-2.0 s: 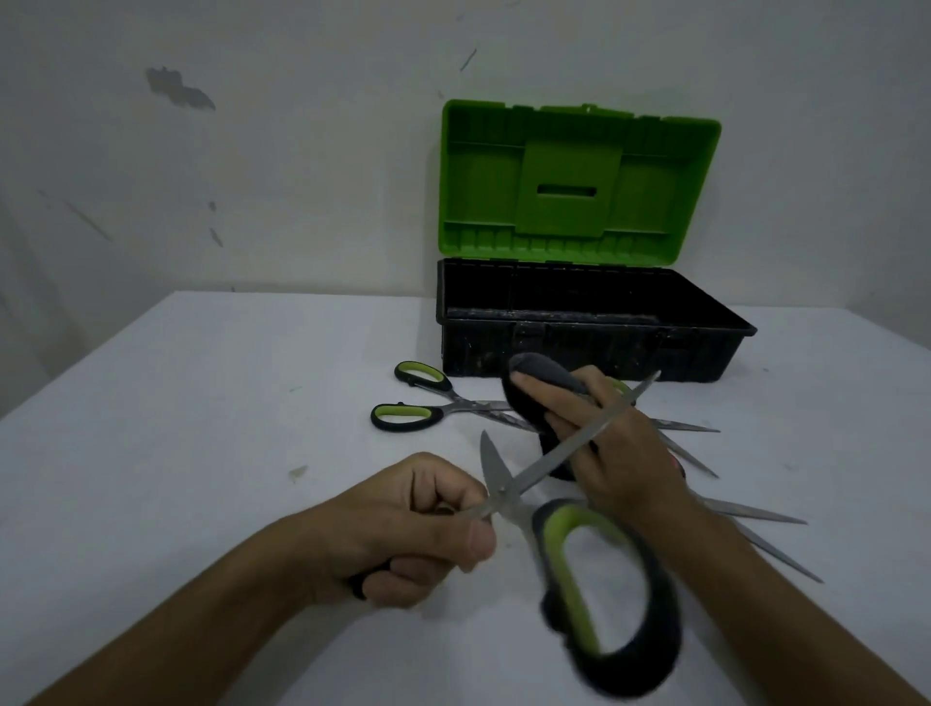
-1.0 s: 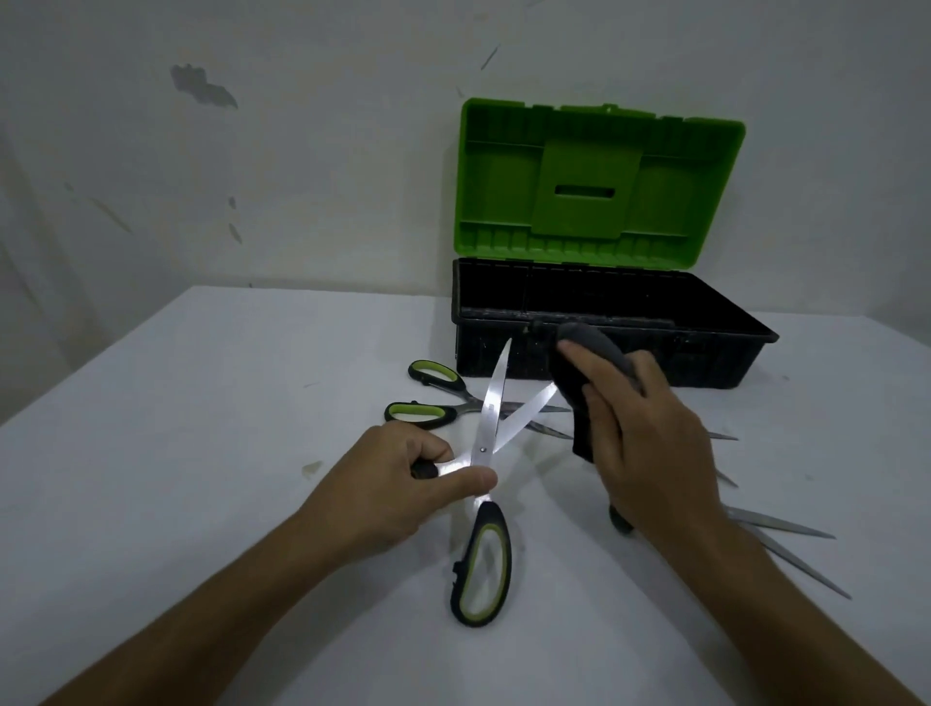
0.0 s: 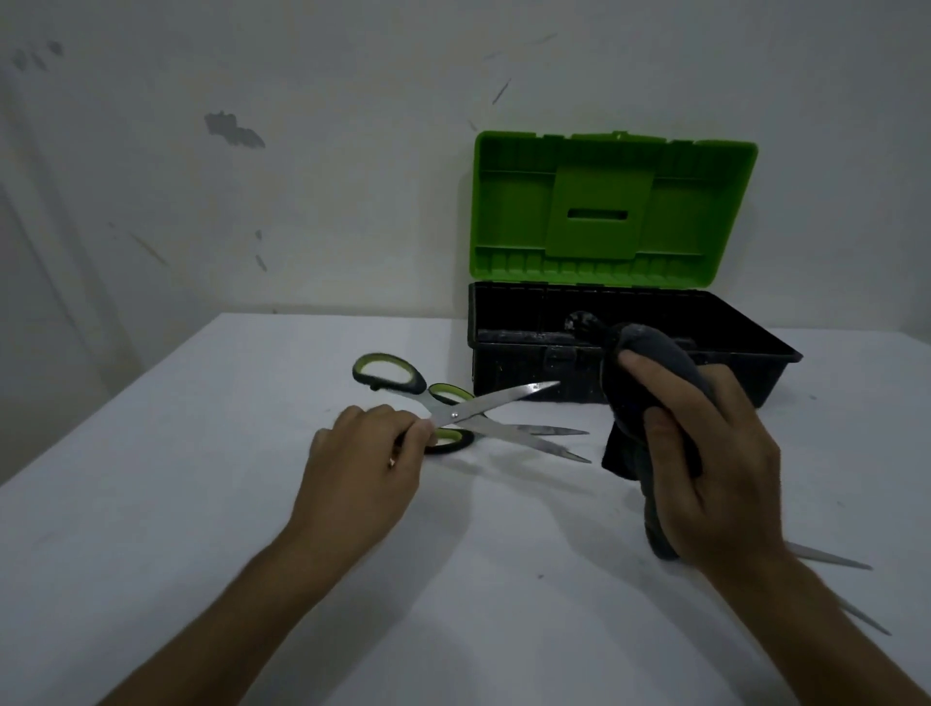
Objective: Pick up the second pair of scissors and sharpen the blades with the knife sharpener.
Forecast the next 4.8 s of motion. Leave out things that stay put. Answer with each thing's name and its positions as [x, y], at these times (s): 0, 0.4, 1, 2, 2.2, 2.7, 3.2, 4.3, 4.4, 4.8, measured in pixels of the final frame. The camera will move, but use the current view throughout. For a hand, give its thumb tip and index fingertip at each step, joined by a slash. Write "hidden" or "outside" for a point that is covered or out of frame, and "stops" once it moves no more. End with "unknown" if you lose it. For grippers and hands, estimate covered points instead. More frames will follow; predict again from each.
large green and black scissors: [454, 416] [466, 417] [460, 420] [423, 395] [456, 410] [476, 419] [465, 421] [470, 432] stops
black and gray knife sharpener: [647, 386] [579, 413] [514, 441] [570, 435] [564, 421] [531, 490] [565, 422] [539, 428] [520, 436] [515, 444]
left hand: [418, 416]/[432, 443] [447, 432]/[465, 456] [452, 440]/[463, 433] [413, 413]/[426, 412] [446, 429]/[456, 433] [462, 439]/[480, 430] [454, 436]/[466, 436] [455, 442]/[469, 442] [462, 445]/[472, 440] [452, 440]/[466, 440]
right hand: [661, 401]/[635, 350] [583, 432]/[560, 379] [543, 482]/[494, 419] [561, 474]/[556, 380] [566, 457]/[597, 367] [505, 514]/[500, 469] [601, 437]/[561, 387] [534, 478]/[502, 424] [523, 498]/[484, 445] [537, 493]/[495, 402]

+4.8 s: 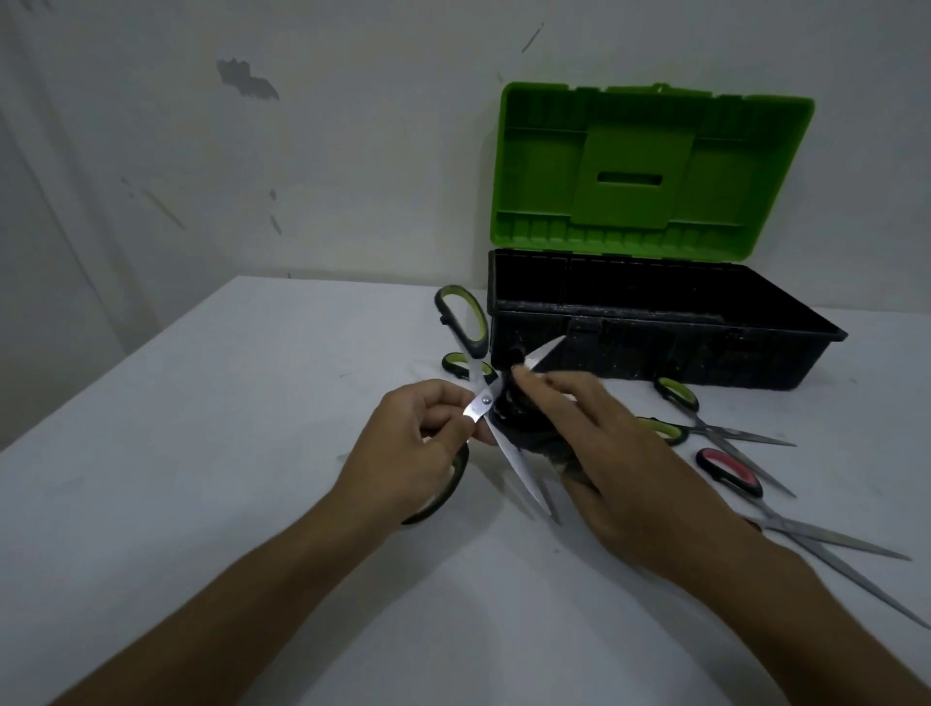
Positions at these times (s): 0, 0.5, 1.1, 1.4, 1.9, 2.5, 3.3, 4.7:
large green and black scissors: [486, 400] [494, 408] [451, 376] [494, 404] [506, 419] [511, 424] [483, 375] [511, 432]
black and gray knife sharpener: [535, 415] [529, 428] [529, 486] [546, 402] [541, 405] [622, 369] [614, 375] [569, 409]
left hand: [469, 409]/[484, 409] [474, 436]/[495, 433] [430, 393]/[451, 388] [473, 422]/[493, 421] [491, 433]/[510, 424] [497, 432]/[510, 424] [485, 389]/[516, 371] [524, 465]/[503, 435]
right hand: [556, 467]/[517, 370] [565, 456]/[497, 419] [564, 505]/[491, 477] [587, 436]/[525, 389] [587, 443]/[521, 399] [649, 417]/[611, 343] [621, 437]/[614, 321] [573, 434]/[551, 374]

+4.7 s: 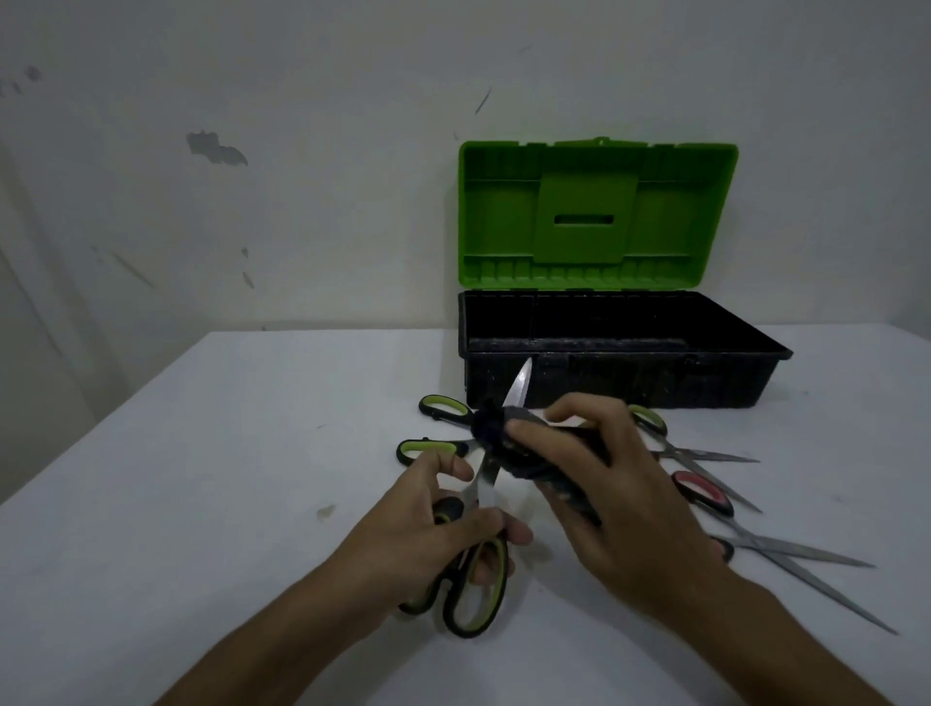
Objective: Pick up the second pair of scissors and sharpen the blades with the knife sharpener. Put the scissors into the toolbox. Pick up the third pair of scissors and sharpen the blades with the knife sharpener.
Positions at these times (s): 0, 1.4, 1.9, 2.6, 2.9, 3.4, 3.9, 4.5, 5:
large green and black scissors: [487, 473] [490, 408] [531, 316] [566, 353] [549, 350] [521, 344] stops
black and gray knife sharpener: [538, 448] [617, 339] [650, 279] [690, 304] [747, 382] [765, 419] [757, 372] [522, 462] [565, 435]
small green and black scissors: [672, 453] [672, 453] [672, 453] [672, 453] [672, 453] [679, 452] [602, 414] [409, 481] [437, 494]
left hand: [500, 507]/[479, 478] [498, 427]/[492, 409] [559, 301]/[542, 309] [600, 314]/[575, 328] [636, 373]/[610, 377] [662, 460]/[651, 445] [583, 457]/[600, 454] [394, 519]/[406, 516] [423, 483]/[435, 512]
right hand: [545, 472]/[519, 416] [644, 353]/[608, 310] [669, 276]/[628, 246] [703, 308]/[656, 275] [757, 387]/[705, 341] [779, 437]/[741, 381] [744, 386]/[744, 307] [512, 458]/[500, 404] [560, 423]/[566, 377]

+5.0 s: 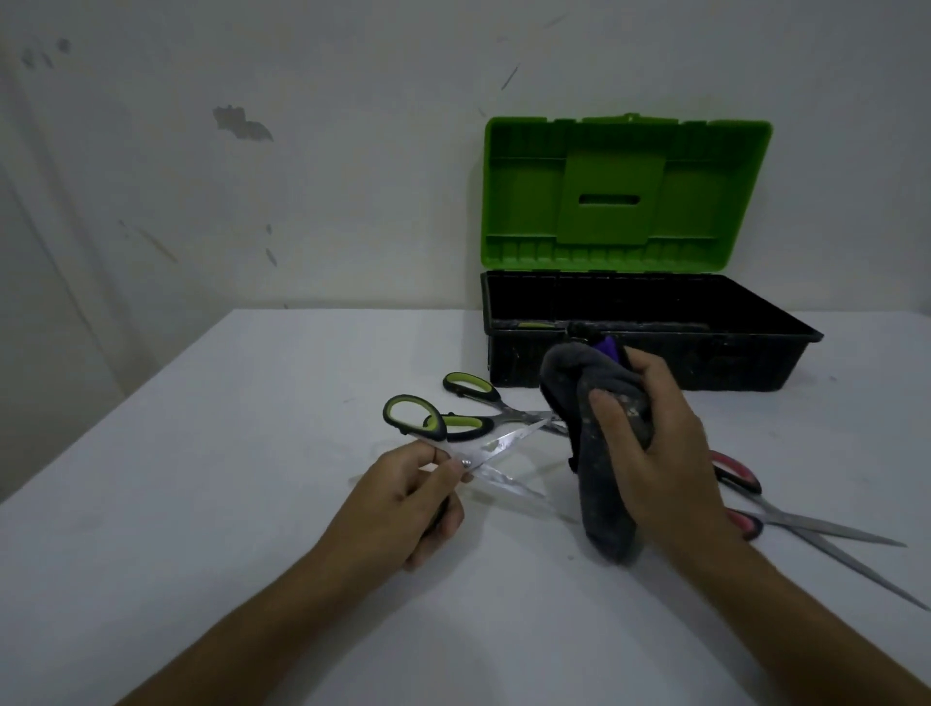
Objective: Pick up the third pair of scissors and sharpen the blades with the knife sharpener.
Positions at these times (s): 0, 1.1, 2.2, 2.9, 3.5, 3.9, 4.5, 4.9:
black and gray knife sharpener: [596, 408] [556, 461] [520, 481] [571, 454] [580, 419] [512, 463] [553, 445] [516, 502]
left hand: [454, 453]/[466, 481] [444, 479]/[456, 507] [447, 483]/[448, 507] [446, 473]/[464, 497] [455, 473]/[466, 483] [442, 479]/[471, 454] [438, 477]/[459, 463] [426, 474]/[445, 457]
right hand: [592, 396]/[599, 351] [580, 459]/[552, 464] [556, 472]/[497, 462] [610, 453]/[550, 436] [625, 421]/[569, 389] [565, 467]/[499, 436] [592, 444]/[538, 415] [557, 501]/[491, 484]

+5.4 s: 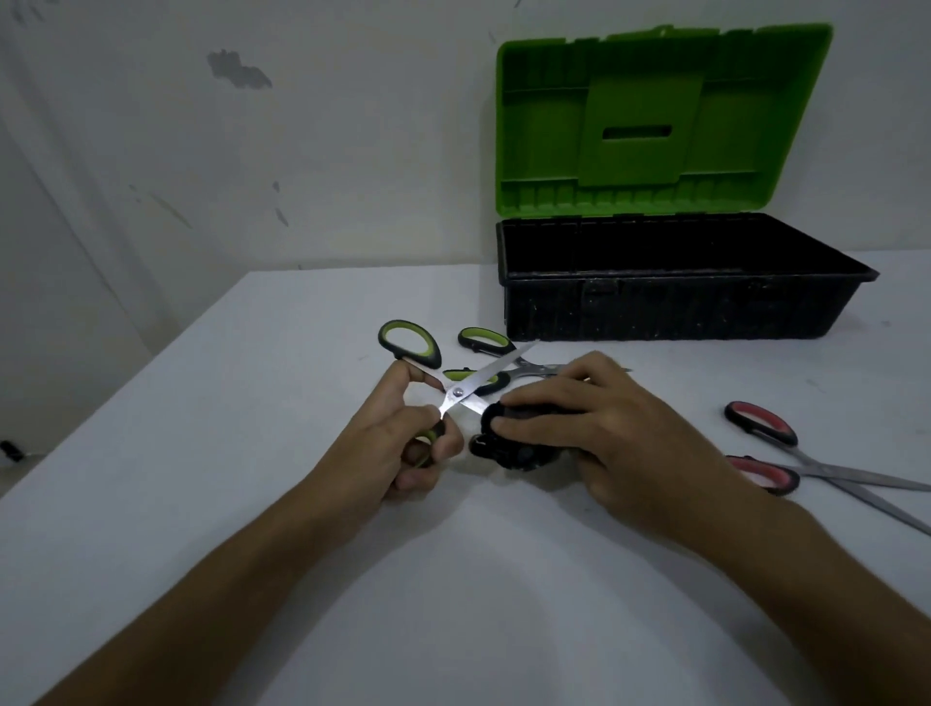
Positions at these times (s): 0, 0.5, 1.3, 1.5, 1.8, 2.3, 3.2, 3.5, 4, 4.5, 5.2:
black and gray knife sharpener: [519, 438] [528, 432] [538, 413] [518, 441] [550, 428] [538, 440] [576, 366] [562, 374] [536, 381] [521, 413] [540, 389]
small green and black scissors: [457, 392] [447, 380] [455, 395] [466, 402] [434, 378] [432, 377] [470, 408] [473, 416] [481, 412] [477, 416] [473, 422]
left hand: [432, 412]/[449, 396] [422, 404]/[438, 385] [429, 413]/[445, 398] [434, 415]/[454, 399] [410, 402]/[427, 386] [406, 399]/[423, 383] [449, 412]/[448, 403] [472, 425]/[472, 407] [481, 436]/[474, 422] [487, 443]/[470, 426] [494, 455]/[464, 441]
right hand: [574, 436]/[500, 415] [579, 429]/[507, 414] [589, 411]/[522, 395] [561, 448]/[497, 419] [596, 436]/[529, 410] [579, 443]/[514, 421] [618, 378]/[570, 316] [585, 401]/[548, 328] [541, 413]/[514, 362] [553, 426]/[503, 396] [571, 398]/[519, 381]

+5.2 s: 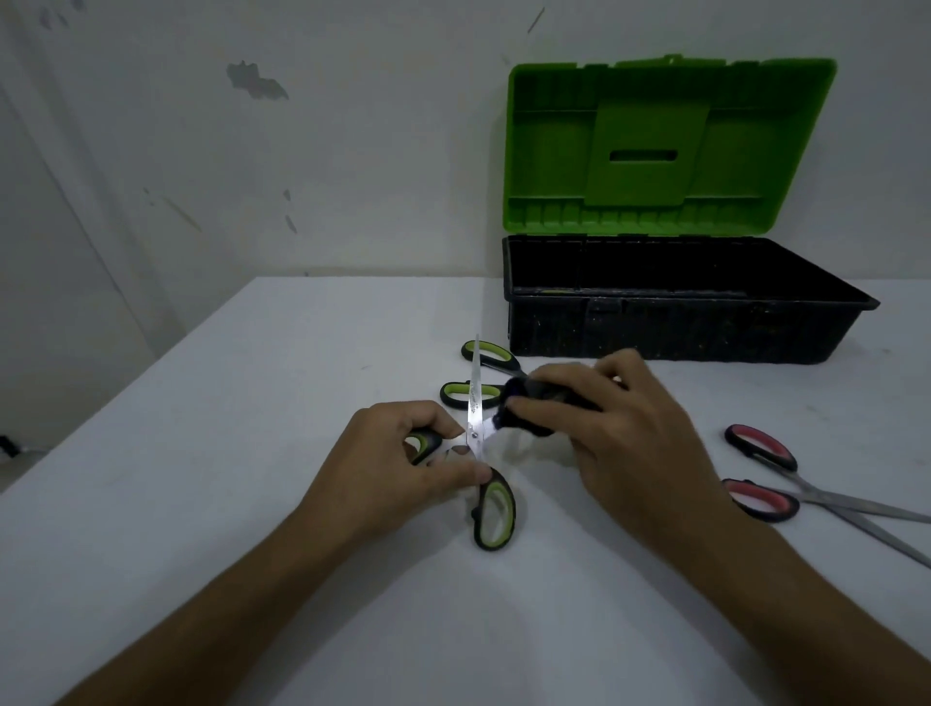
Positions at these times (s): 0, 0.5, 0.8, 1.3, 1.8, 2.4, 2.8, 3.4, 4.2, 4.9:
black and gray knife sharpener: [541, 405] [559, 396] [520, 429] [539, 407] [509, 436] [565, 374] [498, 443] [636, 347] [533, 397] [515, 412]
small green and black scissors: [474, 435] [473, 438] [472, 435] [468, 435] [471, 434] [470, 436] [467, 438] [468, 435] [459, 429] [448, 408]
left hand: [494, 469]/[465, 454] [495, 468]/[462, 454] [495, 467]/[465, 450] [490, 466]/[462, 451] [492, 463]/[464, 456] [496, 464]/[463, 456] [488, 466]/[455, 457] [492, 462]/[451, 462] [487, 451]/[446, 454] [486, 437]/[426, 442]
right hand: [572, 415]/[521, 396] [583, 413]/[533, 384] [546, 447]/[492, 423] [552, 415]/[508, 401] [539, 436]/[487, 415] [590, 376]/[562, 340] [534, 440]/[488, 412] [642, 354]/[623, 308] [557, 402]/[532, 364] [536, 428]/[507, 387]

